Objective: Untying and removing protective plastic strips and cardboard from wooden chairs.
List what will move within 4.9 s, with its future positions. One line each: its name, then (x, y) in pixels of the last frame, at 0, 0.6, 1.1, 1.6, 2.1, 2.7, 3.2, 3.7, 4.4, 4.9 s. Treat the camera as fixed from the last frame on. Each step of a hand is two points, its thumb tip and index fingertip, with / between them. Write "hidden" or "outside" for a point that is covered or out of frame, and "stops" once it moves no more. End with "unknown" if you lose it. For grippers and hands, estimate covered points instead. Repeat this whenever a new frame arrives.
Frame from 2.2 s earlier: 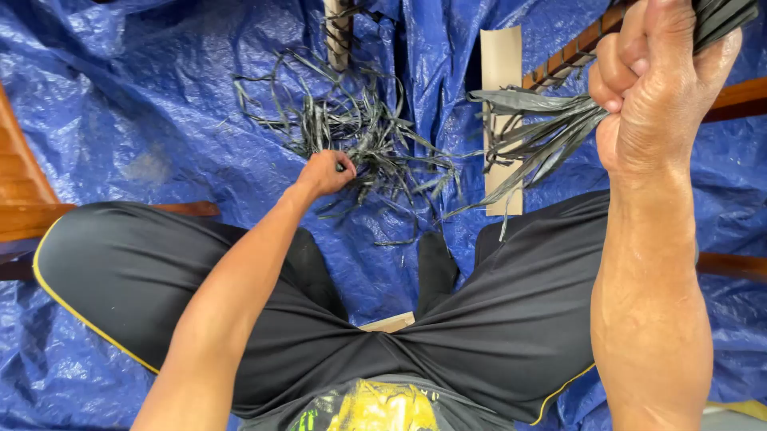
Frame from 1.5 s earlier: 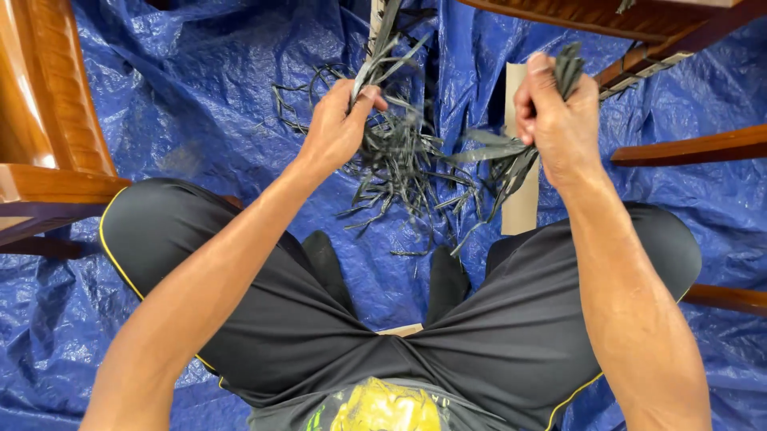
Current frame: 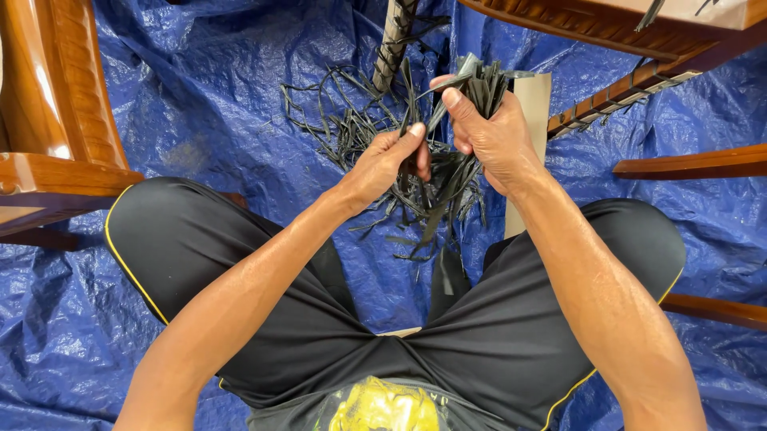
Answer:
bundle of dark grey plastic strips: (470, 132) (485, 125) (526, 112) (566, 109) (487, 120) (646, 139) (652, 167) (667, 146) (577, 132) (523, 120)
left hand: (419, 125)/(423, 166) (431, 147)/(435, 184) (437, 171)/(428, 200) (347, 102)/(359, 125) (463, 122)/(453, 144) (436, 206)/(434, 192) (423, 234)/(419, 233) (429, 217)/(427, 218) (437, 83)/(439, 81) (452, 177)/(458, 170)
right hand: (447, 90)/(437, 93) (498, 59)/(481, 65) (566, 33)/(539, 57) (643, 23)/(599, 65) (463, 76)/(461, 103) (740, 44)/(724, 89) outside/(724, 131) (755, 43)/(696, 112) (590, 53)/(584, 105) (528, 48)/(512, 67)

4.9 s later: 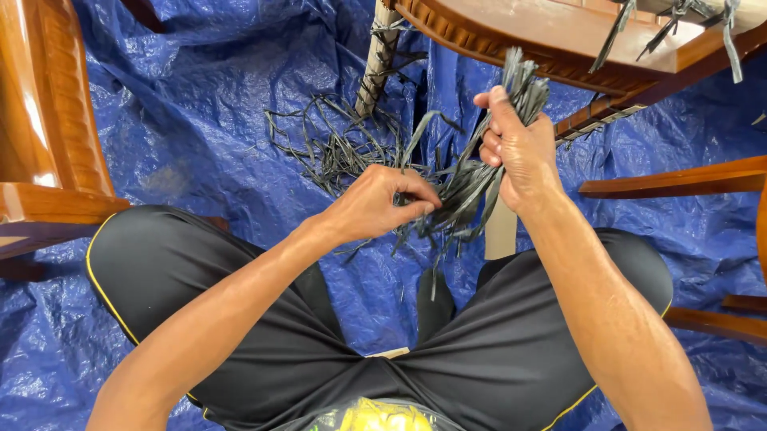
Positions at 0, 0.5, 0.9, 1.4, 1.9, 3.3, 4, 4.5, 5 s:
bundle of dark grey plastic strips: (494, 153) (492, 155) (470, 164) (506, 151) (588, 183) (507, 157) (477, 170) (452, 170) (469, 166)
left hand: (430, 206)/(436, 199) (396, 149)/(418, 144) (417, 202)/(425, 197) (405, 206)/(422, 204) (420, 213)/(427, 207) (438, 186)/(438, 164) (428, 134)/(434, 136) (427, 131)/(435, 130) (454, 177)/(455, 172)
right hand: (495, 90)/(481, 105) (510, 89)/(495, 128) (487, 95)/(471, 117) (561, 70)/(530, 98) (629, 110)/(626, 157) (507, 105)/(487, 110) (454, 135)/(447, 147) (426, 157)/(422, 149) (483, 118)/(466, 129)

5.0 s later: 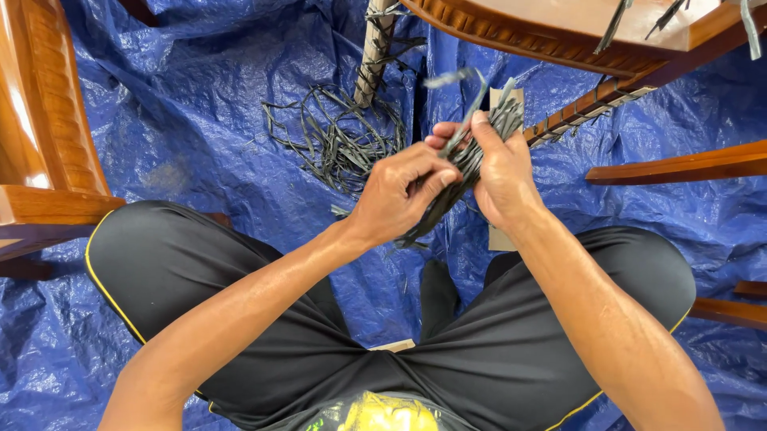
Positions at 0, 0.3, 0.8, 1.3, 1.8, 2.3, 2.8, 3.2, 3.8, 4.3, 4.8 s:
bundle of dark grey plastic strips: (465, 162) (488, 161) (579, 156) (673, 193) (599, 174) (506, 167) (507, 163) (505, 168) (517, 174) (571, 166) (560, 171)
left hand: (449, 173)/(450, 169) (454, 201)/(455, 201) (440, 212)/(438, 208) (460, 223)/(465, 209) (439, 147)/(443, 143) (472, 168)/(474, 156) (465, 197)/(473, 186) (450, 144)/(459, 137) (467, 185)/(481, 180) (414, 153)/(422, 152) (423, 144)/(424, 140)
right hand: (479, 111)/(462, 122) (517, 95)/(505, 110) (659, 77)/(620, 99) (728, 119)/(722, 136) (602, 126)/(614, 129) (508, 110)/(496, 119) (520, 109)/(499, 132) (519, 111)/(502, 142) (518, 126)/(511, 142) (587, 124)/(570, 144) (561, 128)/(562, 142)

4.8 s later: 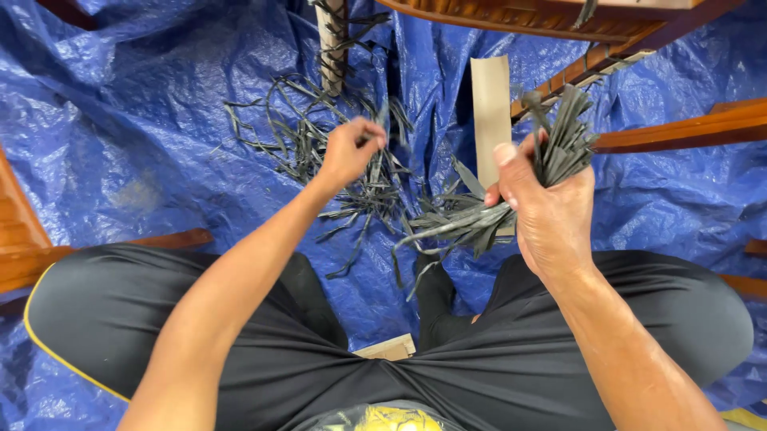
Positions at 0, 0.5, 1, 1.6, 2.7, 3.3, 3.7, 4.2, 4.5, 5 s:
bundle of dark grey plastic strips: (518, 192) (460, 200) (437, 214) (475, 179) (560, 203) (441, 207) (455, 197) (452, 189) (426, 195) (485, 177)
left hand: (383, 143)/(384, 138) (361, 131)/(371, 128) (367, 144)/(375, 151) (406, 196)/(398, 191) (364, 176)/(356, 178) (370, 201)/(363, 215) (314, 107)/(331, 118) (327, 130)/(322, 135) (369, 121)/(395, 145) (310, 100)/(334, 135)
right hand: (514, 141)/(518, 157) (457, 139)/(438, 160) (411, 159)/(395, 172) (497, 122)/(481, 152) (600, 126)/(583, 177) (391, 220)/(398, 201) (431, 154)/(446, 177) (431, 152)/(439, 165) (398, 185)/(412, 185) (464, 140)/(482, 139)

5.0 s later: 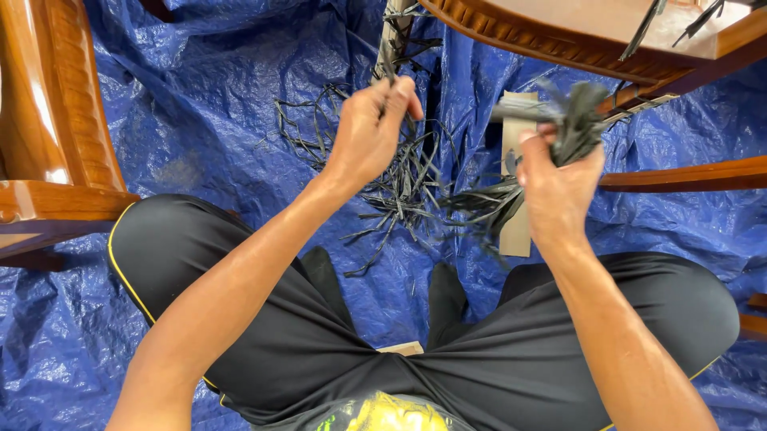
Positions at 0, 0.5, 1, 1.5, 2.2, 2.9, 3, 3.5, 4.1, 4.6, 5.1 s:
bundle of dark grey plastic strips: (539, 168) (489, 172) (502, 162) (495, 168) (504, 174) (493, 168) (491, 172) (477, 175) (476, 197) (498, 185) (584, 187)
left hand: (405, 78)/(413, 114) (456, 171)/(451, 174) (453, 157)/(462, 149) (443, 148)/(467, 127) (491, 207)/(472, 177) (477, 157)/(474, 171) (479, 162)/(476, 168) (477, 132)/(461, 69) (497, 152)/(515, 142) (501, 154)/(508, 104) (571, 257)/(565, 197)
right hand: (525, 133)/(541, 133) (459, 160)/(481, 165) (498, 134)/(492, 147) (494, 137)/(479, 141) (508, 127)/(500, 154) (481, 142)/(478, 142) (472, 149)/(474, 147) (465, 150)/(464, 174) (460, 178)/(464, 188) (496, 152)/(494, 160) (598, 121)/(601, 163)

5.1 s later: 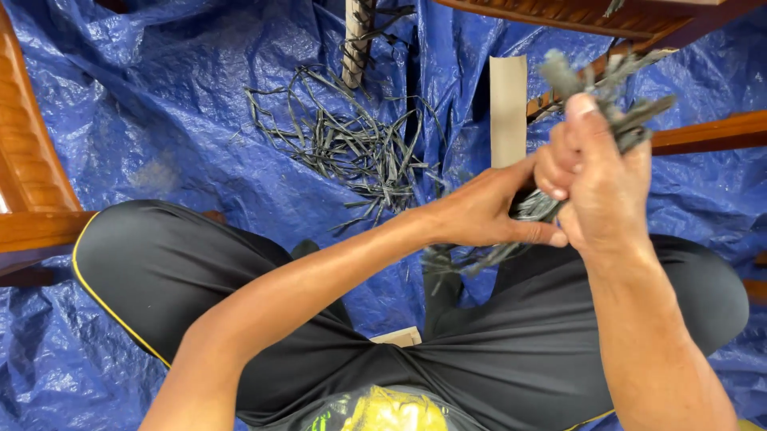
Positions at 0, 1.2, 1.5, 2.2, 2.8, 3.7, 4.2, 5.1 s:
bundle of dark grey plastic strips: (569, 174) (571, 210) (564, 197) (545, 175) (544, 187) (524, 169) (516, 171) (630, 175)
left hand: (560, 247)/(551, 183) (315, 99)/(325, 90) (309, 89)/(320, 86) (314, 110)/(320, 108) (366, 105)/(381, 94) (438, 150)/(470, 136) (448, 104)/(451, 85) (454, 217)/(459, 211)
right hand: (579, 102)/(585, 148) (642, 147)/(616, 186) (627, 145)/(602, 175) (586, 121)/(573, 144) (568, 123)/(563, 165) (510, 153)/(503, 158) (500, 150)/(497, 142) (747, 108)/(690, 153)

